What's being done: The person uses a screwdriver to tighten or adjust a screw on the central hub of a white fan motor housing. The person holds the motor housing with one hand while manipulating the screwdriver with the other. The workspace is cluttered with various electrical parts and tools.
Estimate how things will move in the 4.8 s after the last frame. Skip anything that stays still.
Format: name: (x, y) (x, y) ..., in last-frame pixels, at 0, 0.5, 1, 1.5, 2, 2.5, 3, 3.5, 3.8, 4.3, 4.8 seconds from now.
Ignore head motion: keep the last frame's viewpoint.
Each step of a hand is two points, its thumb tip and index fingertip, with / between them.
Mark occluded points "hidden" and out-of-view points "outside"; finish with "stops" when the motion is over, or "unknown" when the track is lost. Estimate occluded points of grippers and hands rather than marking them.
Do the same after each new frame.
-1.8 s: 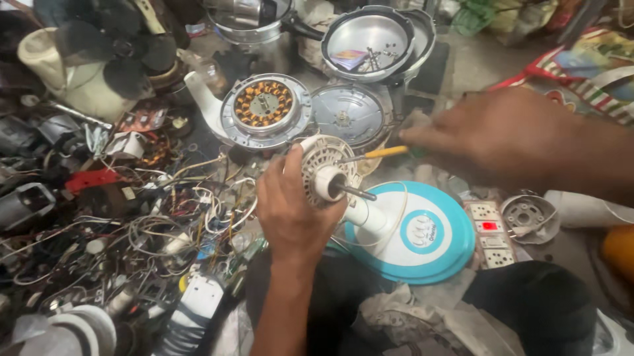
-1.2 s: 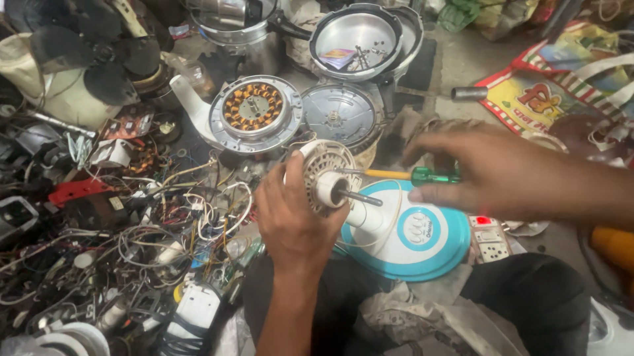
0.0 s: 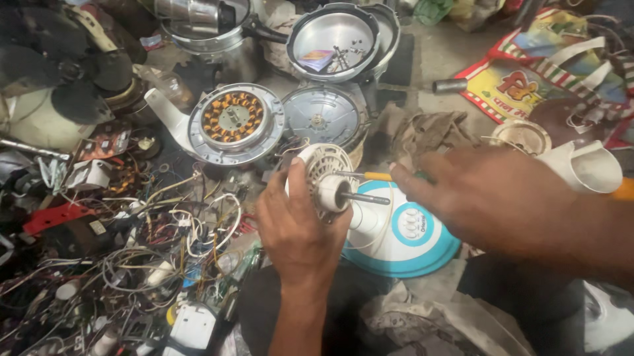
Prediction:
green-handled screwdriver with yellow shaft: (389, 178) (418, 168) (417, 179) (416, 183) (400, 180) (419, 176) (416, 179) (402, 175) (397, 176) (418, 183) (417, 186)
table fan with white motor housing and blue base: (326, 181) (340, 179) (334, 182) (330, 183) (330, 179) (335, 178) (336, 180) (332, 179) (330, 181) (334, 180) (329, 183)
left hand: (344, 198)/(296, 161) (362, 206)/(316, 156) (354, 203)/(305, 159) (349, 203)/(301, 160) (350, 202)/(302, 158) (354, 202)/(307, 155) (354, 204)/(308, 158) (349, 199)/(302, 158) (348, 204)/(300, 162) (353, 202)/(306, 159) (348, 206)/(299, 162)
right hand: (439, 213)/(408, 175) (452, 181)/(449, 155) (425, 192)/(417, 170) (420, 192)/(412, 181) (421, 207)/(406, 178) (436, 202)/(427, 166) (452, 196)/(422, 163) (454, 205)/(414, 170) (446, 204)/(404, 171) (425, 181)/(420, 179) (418, 188)/(412, 176)

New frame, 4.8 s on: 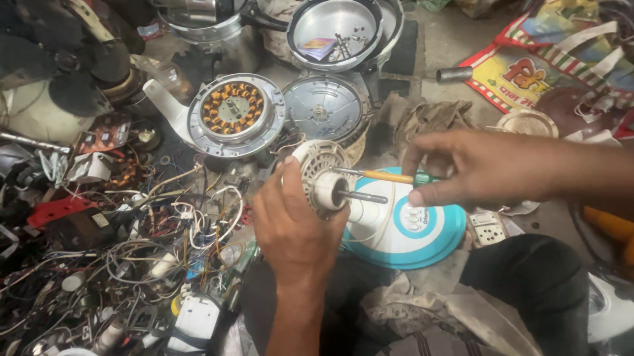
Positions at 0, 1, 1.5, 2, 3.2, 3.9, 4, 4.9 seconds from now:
green-handled screwdriver with yellow shaft: (413, 179) (414, 173) (400, 172) (402, 171) (460, 139) (441, 144) (458, 153) (421, 176)
table fan with white motor housing and blue base: (323, 178) (324, 176) (325, 176) (329, 175) (384, 136) (377, 144) (377, 143) (333, 152)
left hand: (343, 200)/(291, 158) (344, 195)/(291, 155) (345, 196)/(293, 155) (347, 192)/(297, 154) (332, 171)/(305, 141) (359, 189)/(314, 140) (363, 191)/(317, 141) (350, 184)/(302, 134)
right hand: (415, 181)/(408, 168) (420, 198)/(438, 169) (410, 180)/(419, 173) (411, 179)/(420, 163) (468, 158)/(461, 142) (458, 154)/(446, 146) (460, 144)/(452, 148) (445, 203)/(423, 166)

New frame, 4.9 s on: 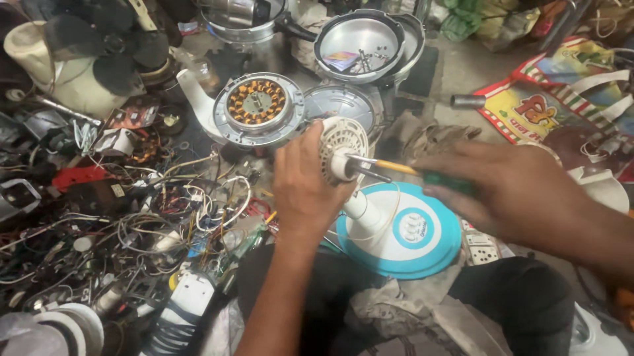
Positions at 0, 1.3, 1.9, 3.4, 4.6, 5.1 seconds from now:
green-handled screwdriver with yellow shaft: (418, 173) (408, 163) (397, 142) hidden hidden hidden
table fan with white motor housing and blue base: (342, 152) (356, 146) (357, 139) (350, 136) stops
left hand: (353, 174)/(318, 120) (362, 178)/(336, 118) (358, 164)/(333, 102) (236, 162)/(229, 153) (40, 262)/(22, 259) unknown
right hand: (435, 199)/(421, 164) (408, 158)/(413, 162) (434, 166)/(423, 138) unknown

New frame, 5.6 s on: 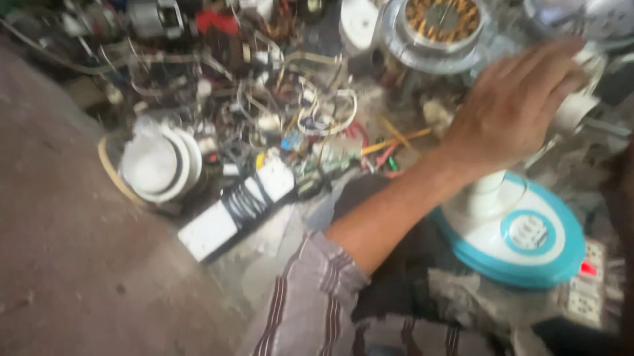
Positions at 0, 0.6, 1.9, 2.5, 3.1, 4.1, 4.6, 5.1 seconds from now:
green-handled screwdriver with yellow shaft: hidden outside (620, 200) (569, 171) (588, 148) (622, 236) outside outside
table fan with white motor housing and blue base: (565, 104) (596, 108) (562, 102) (561, 97) (569, 93) (568, 100) (571, 111) (568, 103)
left hand: (577, 87)/(579, 59) (626, 88)/(628, 74) (593, 79)/(612, 46) (589, 78)/(609, 42) (589, 85)/(606, 52) (597, 103)/(595, 45) (581, 146)/outside (581, 139)/(606, 109)
right hand: (621, 142)/(613, 157) outside (607, 162)/outside (563, 160)/(603, 116) (590, 161)/(595, 126) (618, 280)/outside outside outside

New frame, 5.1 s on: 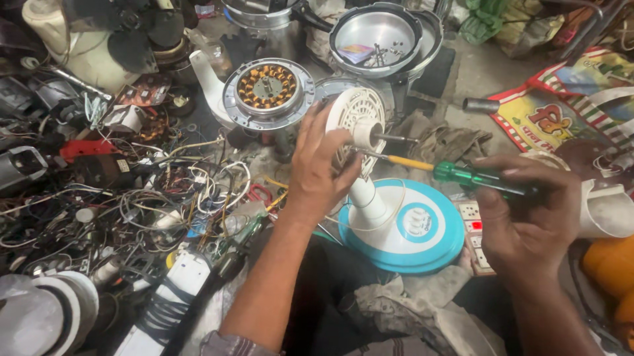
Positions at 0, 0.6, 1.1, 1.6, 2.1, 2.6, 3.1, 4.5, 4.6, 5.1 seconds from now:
green-handled screwdriver with yellow shaft: (435, 169) (438, 165) (426, 165) (421, 158) (417, 153) (418, 152) (424, 153) (427, 155) stops
left hand: (359, 158)/(351, 137) (360, 161)/(357, 144) (359, 160)/(353, 144) (357, 154)/(350, 138) (353, 152)/(343, 127) (360, 158)/(346, 115) (361, 182)/(333, 100) (359, 182)/(339, 102) stops
right hand: (481, 188)/(520, 179) (483, 170)/(508, 167) (465, 187)/(491, 149) (458, 177)/(474, 148) (451, 173)/(471, 132) (448, 171)/(469, 139) (460, 167)/(477, 142) (477, 174)/(497, 130) (469, 163)/(484, 135) (475, 178)/(488, 129)

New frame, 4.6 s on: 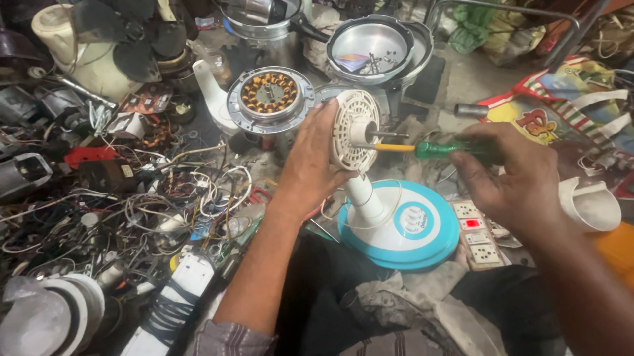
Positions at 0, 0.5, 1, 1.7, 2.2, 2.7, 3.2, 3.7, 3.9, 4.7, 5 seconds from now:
green-handled screwdriver with yellow shaft: (416, 149) (416, 150) (413, 153) (406, 160) (427, 173) (437, 184) (439, 188) (434, 181) (432, 190) (439, 184) (432, 190)
table fan with white motor housing and blue base: (356, 132) (355, 134) (353, 135) (346, 133) (363, 139) (369, 144) (372, 144) (368, 143) (366, 141) (371, 144) (372, 146)
left hand: (353, 178)/(333, 103) (353, 179)/(334, 103) (353, 179)/(332, 102) (311, 108)/(330, 94) (342, 102)/(353, 96) (349, 110)/(361, 100) (350, 110)/(362, 100) (346, 110)/(359, 100) (345, 107)/(357, 98) (351, 112)/(362, 102) (352, 112)/(362, 104)
right hand: (453, 155)/(465, 129) (457, 167)/(467, 122) (450, 164)/(453, 134) (468, 174)/(417, 155) (430, 175)/(443, 194) (436, 199)/(456, 177) (446, 187)/(455, 200) (435, 200)/(456, 187) (429, 203)/(441, 200) (448, 210)/(452, 177) (438, 192)/(439, 197)

